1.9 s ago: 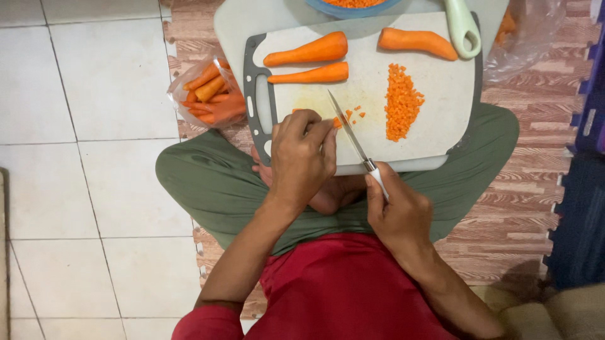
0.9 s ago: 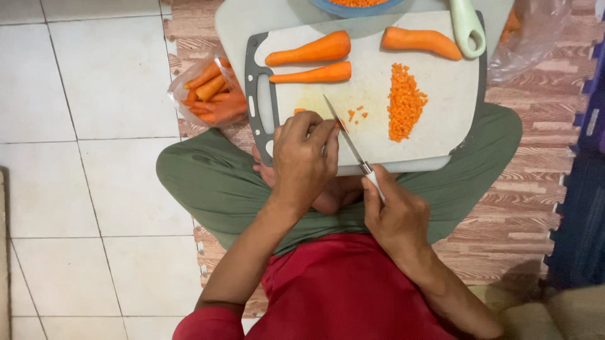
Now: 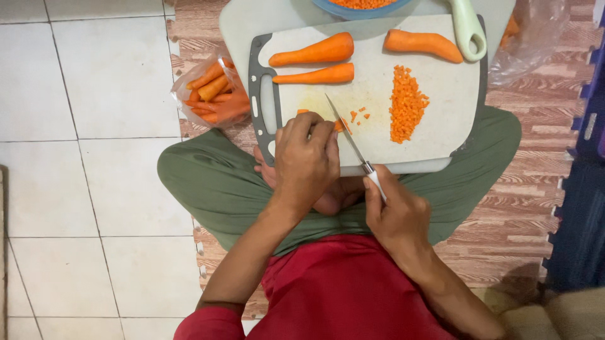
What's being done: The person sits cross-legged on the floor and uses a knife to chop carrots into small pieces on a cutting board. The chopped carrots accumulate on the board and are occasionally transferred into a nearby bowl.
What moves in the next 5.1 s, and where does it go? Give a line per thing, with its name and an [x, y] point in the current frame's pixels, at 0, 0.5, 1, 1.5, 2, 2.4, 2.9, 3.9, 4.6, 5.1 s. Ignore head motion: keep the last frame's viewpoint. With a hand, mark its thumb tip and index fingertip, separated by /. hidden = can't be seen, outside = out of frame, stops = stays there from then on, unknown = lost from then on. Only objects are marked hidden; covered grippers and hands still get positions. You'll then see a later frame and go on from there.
white-handled knife: [357, 151] [352, 148] [353, 152] [351, 151] [352, 155] [351, 155] [356, 152] [410, 136] [458, 180] [380, 162]
small bunch of cut carrot strips: [339, 126] [339, 124] [340, 128] [338, 128] [340, 132] [341, 133] [344, 125] [401, 112] hidden hidden
left hand: [333, 132]/[332, 129] [333, 132]/[333, 130] [332, 130]/[333, 130] [333, 133]/[331, 128] [332, 133]/[332, 129] [332, 133]/[332, 128] [321, 133]/[322, 128] [415, 166]/[419, 130] [397, 141]/[402, 107] [330, 117]/[332, 100]
right hand: [368, 181]/[367, 167] [362, 177]/[364, 162] [364, 181]/[366, 167] [360, 180]/[362, 165] [365, 185]/[366, 170] [363, 185]/[365, 171] [366, 180]/[367, 167] [422, 169]/[430, 154] [462, 208]/[475, 194] [400, 188]/[395, 181]

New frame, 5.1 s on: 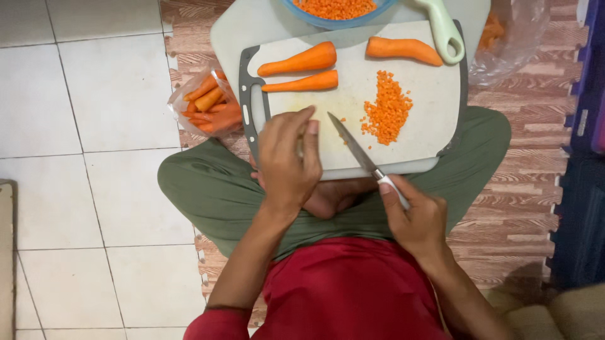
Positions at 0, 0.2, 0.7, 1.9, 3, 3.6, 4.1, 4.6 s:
white-handled knife: [369, 163] [389, 153] [393, 151] [305, 153] [378, 155] [372, 157] [374, 157] [363, 161]
flat tapered carrot slice: [290, 126] [290, 128] [291, 131] [272, 148] [331, 128] [329, 121] [332, 119] [333, 118]
left hand: [314, 121]/[314, 106] [296, 130]/[288, 119] [384, 135]/[386, 125] [272, 154]/[263, 140] [326, 133]/[332, 123] [317, 136]/[319, 127] [336, 133]/[332, 124] [337, 131]/[334, 121]
right hand: [388, 188]/[383, 181] [404, 179]/[398, 173] [413, 180]/[400, 172] [325, 177]/[319, 166] [391, 186]/[390, 173] [385, 185]/[385, 174] [387, 182]/[388, 166] [378, 188]/[376, 171]

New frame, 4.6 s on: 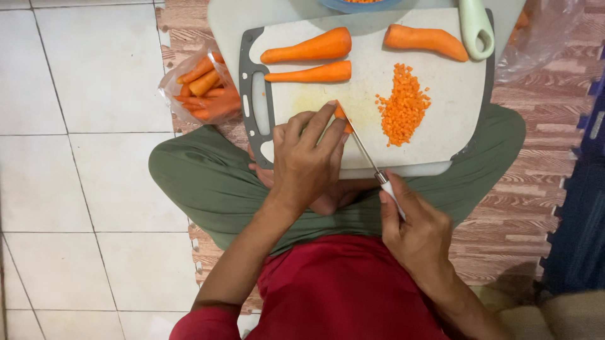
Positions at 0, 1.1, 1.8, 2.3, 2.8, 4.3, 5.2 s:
white-handled knife: [372, 164] [371, 158] [363, 150] [360, 143] [363, 154] [377, 159] [367, 163]
left hand: [347, 132]/[344, 121] [346, 132]/[342, 122] [345, 132]/[343, 124] [344, 134]/[342, 126] [343, 133]/[341, 125] [340, 137]/[334, 130] [339, 137]/[340, 125]
right hand: [387, 195]/[386, 177] [386, 190]/[385, 173] [376, 179]/[379, 163] [371, 173]/[374, 153] [379, 186]/[379, 170] [388, 189]/[389, 174] [380, 193]/[381, 179]

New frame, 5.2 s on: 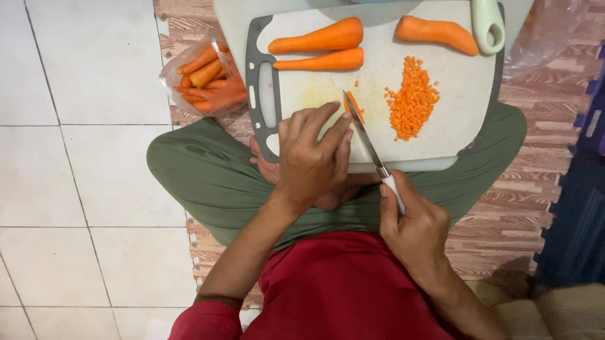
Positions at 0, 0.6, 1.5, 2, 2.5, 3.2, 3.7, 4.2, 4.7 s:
left hand: [349, 129]/[350, 117] [350, 128]/[352, 116] [351, 131]/[352, 122] [346, 131]/[345, 125] [346, 132]/[346, 126] [344, 134]/[348, 123] [346, 130]/[347, 122] [345, 127]/[343, 122] [332, 124]/[330, 121]

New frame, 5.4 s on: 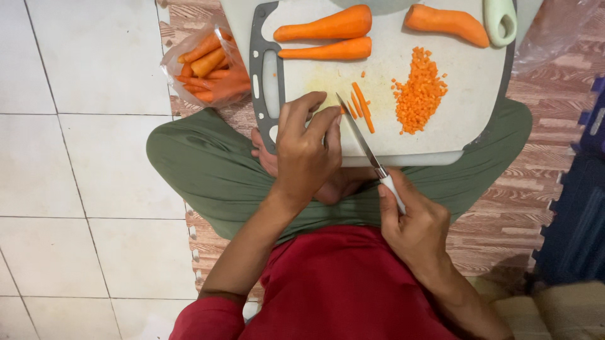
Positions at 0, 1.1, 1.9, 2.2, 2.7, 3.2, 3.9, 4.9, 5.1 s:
white-handled knife: [372, 158] [369, 154] [362, 149] [363, 150] [391, 151] [376, 154] [385, 148] [383, 161] [380, 169]
left hand: [335, 112]/[337, 109] [336, 112]/[337, 114] [324, 115]/[328, 110] [326, 128]/[345, 119] [329, 115]/[337, 109] [338, 119]/[343, 109] [327, 121]/[335, 105] [325, 119]/[322, 120] [325, 112]/[324, 117]
right hand: [385, 186]/[385, 171] [380, 185]/[380, 170] [379, 180]/[382, 164] [383, 179]/[386, 165] [403, 179]/[407, 162] [392, 182]/[386, 169] [401, 178]/[392, 165] [399, 190]/[396, 179] [396, 196]/[395, 188]

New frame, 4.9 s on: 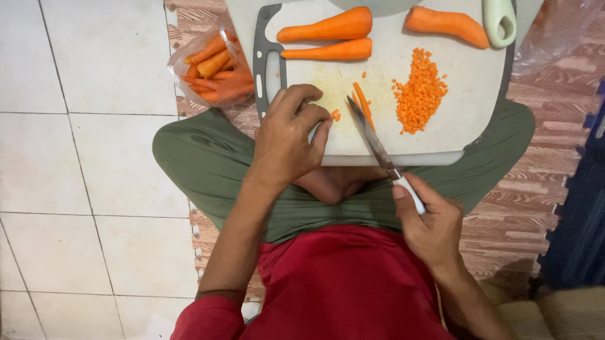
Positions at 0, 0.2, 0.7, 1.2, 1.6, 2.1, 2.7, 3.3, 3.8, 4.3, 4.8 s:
white-handled knife: [385, 160] [381, 167] [382, 175] [376, 175] [378, 159] [374, 160] [369, 163] [366, 156] [366, 160] [364, 157] [365, 155]
left hand: [327, 117]/[324, 118] [327, 110]/[326, 115] [330, 109]/[331, 101] [327, 109]/[330, 108] [330, 115]/[329, 107] [331, 111]/[329, 106] [329, 112]/[330, 110] [330, 111]/[332, 109] [329, 109]/[333, 108] [321, 113]/[326, 104] [324, 133]/[348, 125]
right hand: [400, 188]/[397, 178] [397, 195]/[396, 186] [398, 202]/[398, 196] [391, 201]/[392, 196] [394, 187]/[393, 181] [389, 188]/[388, 179] [380, 189]/[381, 176] [376, 183]/[378, 171] [377, 190]/[376, 179] [376, 184]/[378, 175] [380, 186]/[387, 171]

